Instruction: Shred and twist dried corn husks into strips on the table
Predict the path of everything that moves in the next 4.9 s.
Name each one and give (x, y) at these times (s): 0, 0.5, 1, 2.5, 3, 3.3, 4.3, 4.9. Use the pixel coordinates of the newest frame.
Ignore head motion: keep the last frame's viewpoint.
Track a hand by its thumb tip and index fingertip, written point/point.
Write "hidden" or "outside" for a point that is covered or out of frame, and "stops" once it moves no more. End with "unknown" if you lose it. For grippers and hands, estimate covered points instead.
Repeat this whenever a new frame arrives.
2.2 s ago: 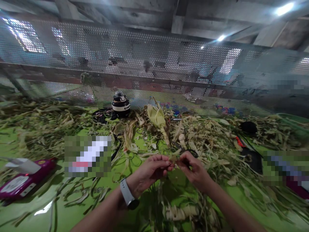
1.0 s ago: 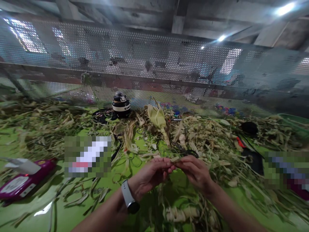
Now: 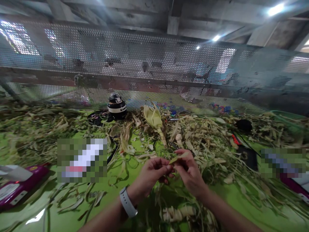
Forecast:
dried corn husk strip: (174, 160) (171, 158) (174, 165) (169, 156) stops
left hand: (175, 167)/(171, 167) (172, 163)/(168, 167) (175, 166)/(172, 168) (171, 163)/(169, 165) (170, 160)/(168, 165) (170, 161)/(169, 166) (172, 163)/(169, 164) (167, 163)/(165, 162)
right hand: (176, 163)/(175, 156) (175, 161)/(175, 165) (174, 163)/(178, 174) (174, 162)/(174, 160) (174, 165)/(172, 161) (174, 165)/(170, 164) (175, 163)/(174, 158) (174, 165)/(171, 163)

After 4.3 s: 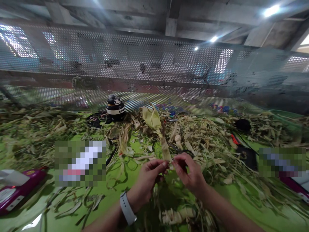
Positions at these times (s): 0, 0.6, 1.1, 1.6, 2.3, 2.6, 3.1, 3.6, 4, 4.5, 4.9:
left hand: (170, 164)/(168, 166) (166, 165)/(164, 163) (166, 165)/(165, 165) (166, 165)/(164, 166) (169, 164)/(168, 169) (170, 166)/(168, 171) (170, 166)/(168, 163) (170, 168)/(166, 167) (170, 167)/(166, 163) (168, 167)/(165, 164) (165, 164)/(162, 161)
right hand: (174, 165)/(173, 160) (173, 166)/(170, 165) (173, 167)/(170, 167) (172, 168)/(170, 167) (173, 165)/(172, 167) (172, 164)/(173, 165) (173, 163)/(176, 171) (172, 163)/(173, 171) (173, 166)/(173, 170) (173, 163)/(170, 168) (173, 166)/(172, 163)

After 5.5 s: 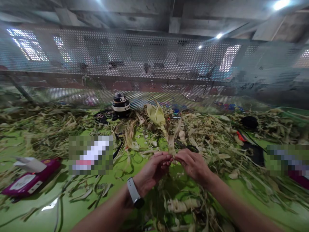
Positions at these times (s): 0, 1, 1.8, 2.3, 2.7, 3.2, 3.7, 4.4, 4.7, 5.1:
left hand: (171, 158)/(169, 156) (172, 155)/(170, 157) (175, 158)/(171, 159) (174, 156)/(170, 158) (175, 156)/(174, 160) (172, 156)/(170, 155) (174, 156)/(173, 159) (177, 159)/(173, 160) (174, 157)/(172, 157) (173, 158)/(170, 157)
right hand: (177, 160)/(174, 159) (178, 157)/(176, 158) (179, 155)/(179, 153) (177, 158)/(176, 157) (178, 156)/(177, 158) (177, 158)/(174, 156) (177, 156)/(177, 153) (179, 155)/(180, 151) (178, 155)/(178, 152) (177, 157)/(176, 158)

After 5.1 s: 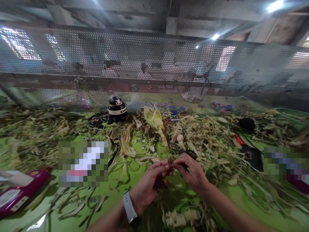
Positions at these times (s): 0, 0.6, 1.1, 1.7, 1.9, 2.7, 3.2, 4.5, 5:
left hand: (171, 167)/(167, 165) (176, 170)/(174, 168) (172, 166)/(170, 165) (173, 168)/(171, 166) (173, 167)/(172, 165) (174, 167)/(173, 169) (173, 168)/(174, 167) (173, 166)/(172, 174) (174, 170)/(176, 171)
right hand: (175, 166)/(174, 166) (175, 164)/(176, 167) (174, 163)/(175, 165) (176, 166)/(175, 172) (175, 165)/(178, 173) (176, 166)/(177, 174) (175, 162)/(179, 171) (174, 168)/(177, 174) (175, 164)/(179, 174)

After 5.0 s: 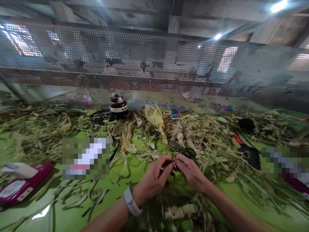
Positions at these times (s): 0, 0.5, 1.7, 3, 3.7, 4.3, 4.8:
left hand: (174, 165)/(175, 167) (174, 167)/(174, 170) (172, 165)/(172, 167) (170, 160)/(171, 161) (171, 160)/(170, 162) (172, 161)/(172, 164) (172, 161)/(172, 165)
right hand: (175, 160)/(179, 170) (175, 163)/(177, 170) (178, 159)/(180, 170) (176, 156)/(178, 160) (176, 157)/(175, 158) (174, 162)/(169, 157) (173, 162)/(170, 162)

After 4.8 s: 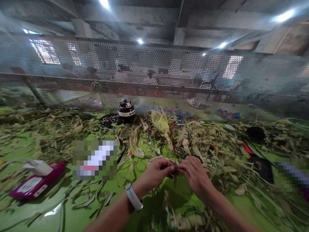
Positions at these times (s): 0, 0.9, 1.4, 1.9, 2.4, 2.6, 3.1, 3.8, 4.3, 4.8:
dried corn husk strip: (176, 169) (175, 165) (177, 164) (178, 166) (177, 168) (177, 166) (179, 165) (170, 160) (173, 163) (174, 162)
left hand: (179, 167)/(178, 171) (173, 161)/(171, 153) (172, 160)/(170, 153) (179, 168)/(177, 161) (179, 169)/(177, 164) (177, 166)/(176, 163) (181, 167)/(178, 163) (174, 162)/(167, 157) (176, 163)/(175, 167) (174, 162)/(173, 162)
right hand: (179, 169)/(176, 168) (183, 166)/(180, 166) (183, 162)/(182, 163) (184, 162)/(182, 163) (183, 165)/(179, 165) (182, 166)/(177, 165) (185, 164)/(183, 163) (177, 167)/(171, 164) (180, 167)/(175, 164) (180, 168)/(175, 164)

